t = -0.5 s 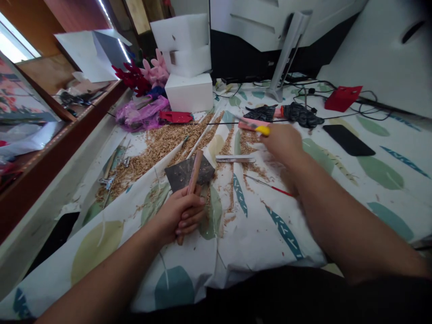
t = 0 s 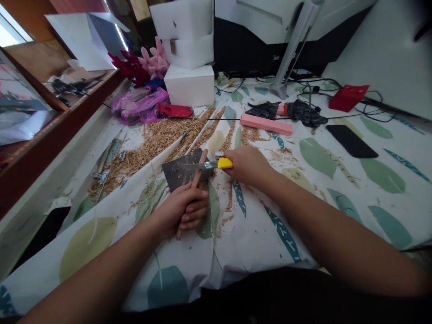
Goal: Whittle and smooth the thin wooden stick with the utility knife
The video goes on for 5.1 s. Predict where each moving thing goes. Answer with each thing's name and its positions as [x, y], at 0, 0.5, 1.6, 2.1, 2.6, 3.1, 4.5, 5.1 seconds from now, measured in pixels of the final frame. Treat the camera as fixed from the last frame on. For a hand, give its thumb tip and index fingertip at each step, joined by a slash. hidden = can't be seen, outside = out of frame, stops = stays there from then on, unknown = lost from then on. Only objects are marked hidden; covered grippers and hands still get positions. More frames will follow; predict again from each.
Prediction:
yellow utility knife: [224, 163] [234, 149] hidden [264, 154] stops
flat metal file: hidden hidden [233, 154] [209, 154] [208, 163] [206, 177] [210, 158] [201, 172]
right hand: [223, 166]/[227, 165] [240, 146]/[239, 146] [236, 157]/[237, 159] [207, 168]/[213, 178] [213, 161]/[217, 170] [207, 173]/[215, 178] [206, 168]/[219, 176] [204, 172]/[218, 177]

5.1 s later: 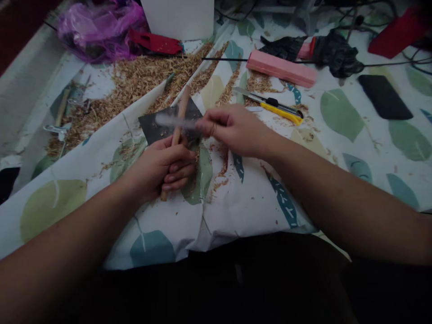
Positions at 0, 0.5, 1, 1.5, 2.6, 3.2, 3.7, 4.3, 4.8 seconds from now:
flat metal file: [189, 124] [199, 104] [187, 136] [193, 112] [193, 97] [189, 104] [183, 119] [193, 106] [194, 117]
right hand: [191, 120]/[212, 132] [190, 121]/[210, 134] [195, 123]/[211, 137] [193, 120]/[213, 135] [187, 116]/[210, 133] [188, 119]/[210, 137] [186, 121]/[204, 137] [193, 118]/[211, 136] [199, 115]/[215, 134]

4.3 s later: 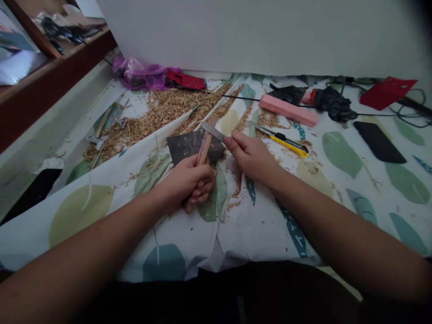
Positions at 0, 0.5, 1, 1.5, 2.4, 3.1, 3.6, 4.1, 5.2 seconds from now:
thin wooden stick: [200, 162] [200, 162] [201, 157] [199, 158] [201, 164] [201, 160] [219, 125] [212, 133] [212, 155]
flat metal file: [220, 136] [219, 144] [206, 164] [209, 154] [212, 157] [214, 150] [235, 115] [231, 121] [218, 151]
left hand: [221, 173]/[207, 170] [221, 175]/[206, 170] [219, 176]/[207, 175] [219, 174]/[203, 171] [223, 180]/[208, 175] [226, 171]/[207, 167] [240, 149]/[224, 143] [232, 156]/[219, 150] [231, 171]/[216, 165]
right hand: [220, 146]/[230, 160] [224, 144]/[234, 159] [215, 160]/[227, 172] [217, 151]/[227, 167] [217, 154]/[228, 168] [225, 140]/[236, 157] [237, 118]/[246, 139] [233, 123]/[242, 144] [227, 146]/[232, 162]

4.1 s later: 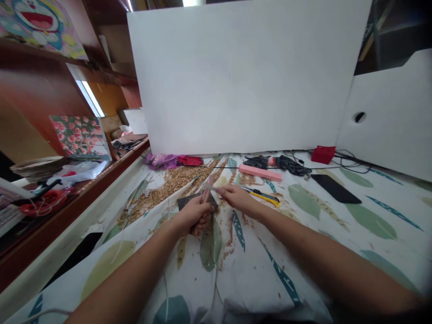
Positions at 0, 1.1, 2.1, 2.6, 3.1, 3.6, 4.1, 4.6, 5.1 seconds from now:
thin wooden stick: [205, 197] [206, 211] [207, 209] [210, 214] [207, 209] [208, 214] [201, 195] [209, 244] [211, 258]
flat metal file: [215, 189] [210, 207] [214, 198] [208, 212] [218, 189] [209, 206] [231, 194] [239, 201] [217, 250]
left hand: [217, 210]/[210, 207] [219, 221]/[210, 218] [220, 221]/[210, 218] [223, 222]/[215, 219] [222, 221]/[212, 217] [222, 222]/[212, 218] [211, 202]/[205, 203] [199, 256]/[199, 256] [191, 283]/[208, 268]
right hand: [215, 190]/[225, 201] [214, 204]/[221, 215] [214, 200]/[221, 211] [213, 204]/[219, 215] [216, 198]/[225, 209] [216, 197]/[221, 209] [240, 197]/[238, 193] [248, 203]/[244, 203] [241, 270]/[218, 248]

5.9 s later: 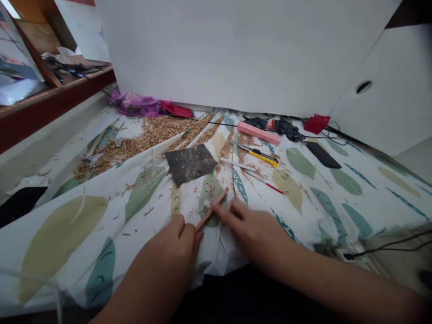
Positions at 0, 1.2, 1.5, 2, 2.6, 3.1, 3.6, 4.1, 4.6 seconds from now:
flat metal file: [213, 206] [248, 176] [278, 173] [286, 175] stops
red-handled needle file: [265, 183] [265, 183] [265, 183] [241, 198] [227, 203] [224, 204] [213, 220] [220, 209] hidden
right hand: [237, 221]/[212, 201] [257, 189]/[246, 176] [274, 180]/[271, 178] [263, 217]/[245, 196] [245, 225]/[225, 206] [244, 226]/[222, 207] [241, 229]/[219, 209] [242, 228]/[220, 209] [243, 227]/[228, 212]

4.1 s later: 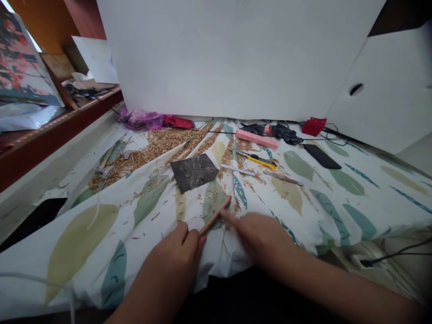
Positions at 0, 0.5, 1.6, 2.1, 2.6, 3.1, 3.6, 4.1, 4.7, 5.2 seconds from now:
red-handled needle file: [222, 213] hidden [223, 225] [223, 226] [227, 215] [227, 225] [227, 223] [237, 205] [226, 226] [225, 231]
right hand: [243, 231]/[221, 213] [245, 230]/[230, 216] [240, 228]/[227, 217] [233, 232]/[225, 229] [242, 231]/[227, 218] [246, 240]/[231, 227] [251, 231]/[235, 218] [255, 220]/[237, 203] [252, 240]/[231, 222] [252, 240]/[231, 221]

